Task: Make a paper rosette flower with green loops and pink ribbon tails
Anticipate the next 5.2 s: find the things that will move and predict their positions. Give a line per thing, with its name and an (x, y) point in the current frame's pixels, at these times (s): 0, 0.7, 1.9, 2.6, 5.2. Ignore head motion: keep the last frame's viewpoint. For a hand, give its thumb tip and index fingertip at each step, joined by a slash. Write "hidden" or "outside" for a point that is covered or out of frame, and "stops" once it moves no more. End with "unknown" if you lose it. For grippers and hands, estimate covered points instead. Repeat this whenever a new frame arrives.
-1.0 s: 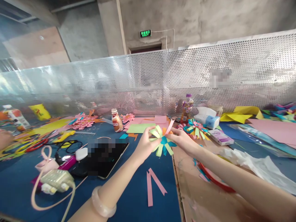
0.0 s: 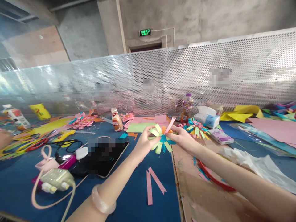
paper rosette with green loops: (163, 138) (161, 132) (161, 153) stops
yellow hot glue gun: (65, 135) (65, 135) (65, 135) (65, 135) (74, 126)
left hand: (161, 137)/(156, 127) (149, 127)/(148, 122) (149, 132)/(149, 128) (143, 139)/(147, 137) (89, 100)/(87, 95)
right hand: (165, 134)/(161, 131) (167, 136)/(166, 136) (168, 162)/(161, 157) (168, 162)/(162, 160) (161, 150)/(162, 153)

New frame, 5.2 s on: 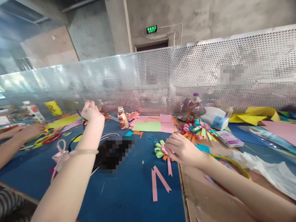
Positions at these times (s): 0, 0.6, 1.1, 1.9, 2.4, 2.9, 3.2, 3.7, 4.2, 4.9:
pink paper ribbon strip: (154, 185) (154, 185) (154, 185) (154, 185) (154, 185) (154, 185) (154, 185) (154, 184) (149, 181) (149, 178)
yellow hot glue gun: (85, 122) (68, 95) (60, 103) (94, 117) (95, 117) (132, 118) (151, 120) (188, 148) (192, 150) (198, 154)
small red and white drink bottle: (123, 118) (123, 118) (136, 120) (125, 121) (123, 118) stops
left hand: (98, 98)/(96, 92) (102, 96)/(97, 77) (107, 110)/(102, 99) (115, 118)/(111, 112) (121, 120)/(118, 112) (154, 139)/(155, 126) (157, 153)/(163, 164) (151, 188)/(159, 172) (144, 185)/(151, 167) (153, 213)/(165, 191)
right hand: (166, 148)/(167, 152) (159, 133)/(156, 130) (141, 117)/(140, 114) (119, 114)/(119, 119) (128, 119)/(123, 121) (134, 128)/(130, 128) (156, 131)/(151, 133) (187, 162)/(182, 167) unknown

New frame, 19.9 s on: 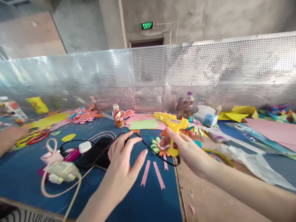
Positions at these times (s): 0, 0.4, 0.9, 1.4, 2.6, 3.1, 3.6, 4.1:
yellow hot glue gun: (173, 126) (145, 107) (138, 109) hidden hidden (86, 127) stops
left hand: (143, 152)/(141, 141) (143, 127)/(142, 128) (139, 124)/(139, 127) unknown
right hand: (169, 128)/(162, 137) (142, 106)/(135, 110) (142, 109)/(132, 113) (167, 131)/(160, 135) (190, 141)/(181, 147) (188, 154)/(184, 160) (190, 154)/(185, 158) (189, 159)/(184, 165)

